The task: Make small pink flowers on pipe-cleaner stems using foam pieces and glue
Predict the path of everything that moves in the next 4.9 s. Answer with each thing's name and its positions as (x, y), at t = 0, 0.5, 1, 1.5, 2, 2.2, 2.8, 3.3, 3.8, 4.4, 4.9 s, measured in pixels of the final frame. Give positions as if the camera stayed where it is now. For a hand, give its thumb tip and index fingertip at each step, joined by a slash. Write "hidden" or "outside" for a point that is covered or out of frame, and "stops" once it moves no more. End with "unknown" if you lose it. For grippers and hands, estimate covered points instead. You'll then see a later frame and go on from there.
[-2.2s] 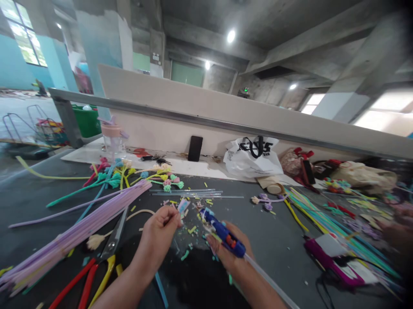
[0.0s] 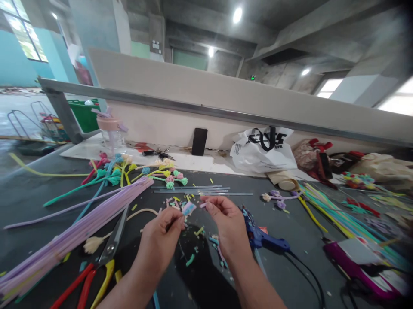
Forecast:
pink flower on blue pipe-cleaner stem: (187, 210) (188, 214) (189, 215) (188, 215) (190, 215) (192, 215) (193, 218) (186, 212) (166, 197) (173, 203) (183, 209)
small pink foam piece: (203, 205) (193, 208) hidden hidden hidden hidden hidden hidden hidden hidden hidden
small pink foam piece: hidden hidden hidden hidden hidden hidden hidden hidden hidden (182, 219) (189, 214)
left hand: (182, 219)/(185, 226) (183, 222)/(187, 228) (183, 222)/(188, 229) (183, 222)/(187, 229) (183, 222)/(187, 228) (184, 223)/(189, 229) (185, 224)/(191, 230) (184, 216)/(182, 224) (168, 204)/(165, 209) (175, 208)/(172, 213) (179, 216)/(181, 219)
right hand: (206, 203)/(206, 204) (196, 210)/(196, 212) (195, 209)/(196, 212) (196, 208)/(195, 210) (205, 204)/(197, 202) (204, 204)/(192, 205) (205, 203)/(192, 213) (209, 200)/(199, 198) (182, 225)/(176, 225) (185, 220)/(181, 221) (194, 214)/(193, 212)

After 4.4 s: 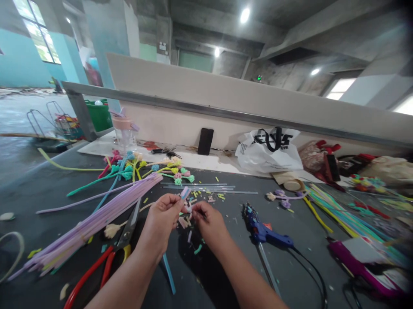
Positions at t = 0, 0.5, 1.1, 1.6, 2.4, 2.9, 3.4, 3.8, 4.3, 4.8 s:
pink flower on blue pipe-cleaner stem: (184, 196) (193, 203) (195, 207) (195, 208) (195, 209) (196, 209) (197, 206) (198, 207) (198, 207) (197, 203)
small pink foam piece: (192, 212) (198, 207) (199, 207) hidden hidden hidden hidden hidden hidden hidden
left hand: (186, 200)/(183, 205) (189, 209)/(191, 211) (190, 213)/(193, 217) (189, 214)/(194, 219) (195, 213)/(194, 216) (195, 213)/(194, 218) (196, 210)/(192, 216) (197, 215)/(192, 218) (197, 211)/(193, 216) (190, 210)/(194, 208)
right hand: (195, 213)/(190, 214) (203, 207)/(202, 205) (204, 208)/(203, 209) (204, 207)/(202, 209) (203, 206)/(201, 202) (202, 207)/(201, 198) (208, 204)/(201, 194) (210, 204)/(200, 196) (210, 203)/(202, 194) (210, 200)/(204, 198)

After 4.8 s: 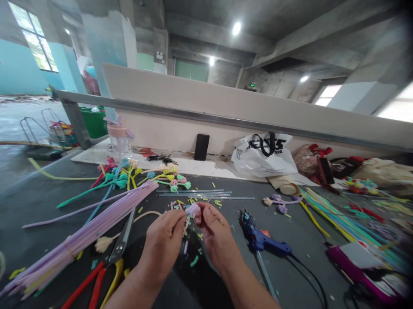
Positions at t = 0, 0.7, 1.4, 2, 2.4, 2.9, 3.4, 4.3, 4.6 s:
blue hot glue gun: (258, 239) (258, 239) (258, 239) (258, 239) (258, 239) (258, 239) (258, 239) (217, 238) (216, 239)
pink flower on blue pipe-cleaner stem: (192, 211) (195, 219) (194, 220) (194, 212) (191, 208) (176, 203) (176, 204) (182, 203) (187, 205)
left hand: (184, 219)/(189, 217) (184, 224)/(196, 225) (185, 224)/(196, 225) (194, 216)/(191, 226) (188, 213)/(189, 218) (179, 210)/(178, 215) (180, 210)/(178, 215) (182, 207)/(181, 217) (185, 210)/(184, 220)
right hand: (204, 209)/(199, 206) (198, 217)/(198, 213) (197, 222)/(199, 219) (214, 202)/(203, 202) (218, 204)/(216, 201) (204, 298)/(188, 246) outside/(222, 298) (204, 243)/(210, 252) (206, 244)/(210, 254)

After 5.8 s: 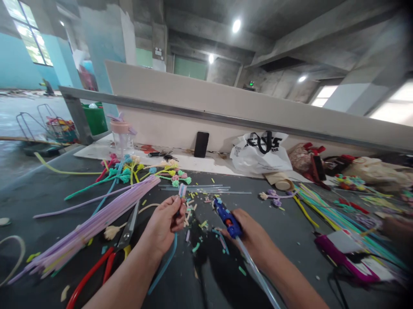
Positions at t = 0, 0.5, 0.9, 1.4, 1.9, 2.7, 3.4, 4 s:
blue hot glue gun: (228, 220) (233, 225) (252, 233) stops
pink flower on blue pipe-cleaner stem: (182, 193) (170, 188) (174, 187) (175, 189) (194, 203) (202, 214) stops
left hand: (185, 199)/(183, 204) (176, 194)/(172, 198) (177, 196)/(175, 200) (179, 196)/(177, 200) (194, 206)/(190, 215) (199, 215)/(195, 228) (200, 218)/(195, 228) (201, 216)/(196, 224)
right hand: (226, 229)/(230, 227) (251, 230)/(237, 218) (185, 225)/(181, 224) (197, 227)/(189, 224) (208, 219)/(203, 221) (209, 217)/(209, 221) (209, 217)/(209, 219) (211, 214)/(211, 215)

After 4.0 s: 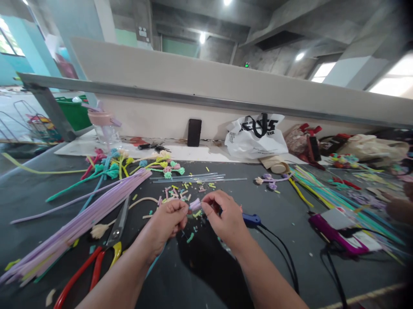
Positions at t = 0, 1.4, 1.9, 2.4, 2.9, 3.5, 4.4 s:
pink flower on blue pipe-cleaner stem: (194, 206) (195, 211) (196, 210) (194, 210) (193, 205) (188, 198) (203, 194)
left hand: (193, 206)/(188, 215) (197, 217)/(197, 208) (195, 212)/(195, 213) (193, 212)/(195, 211) (191, 206)/(187, 205) (191, 204)/(187, 208) (200, 186)/(204, 190)
right hand: (204, 204)/(204, 205) (200, 210)/(201, 209) (198, 211)/(200, 207) (196, 210)/(200, 208) (207, 198)/(204, 194) (203, 202)/(200, 202) (203, 202)/(204, 209)

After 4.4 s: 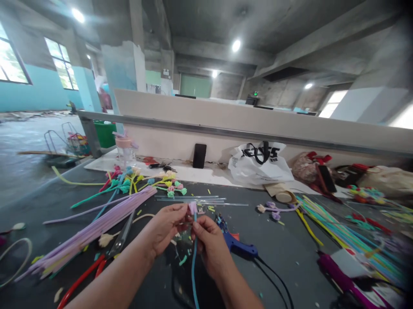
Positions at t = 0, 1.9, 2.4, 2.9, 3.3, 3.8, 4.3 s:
pink flower on blue pipe-cleaner stem: (194, 215) (201, 208) (200, 209) (195, 209) (181, 212) (175, 203) (157, 190)
right hand: (194, 222)/(195, 229) (201, 216)/(199, 219) (200, 218)/(199, 221) (193, 224)/(191, 222) (181, 233)/(183, 238) unknown

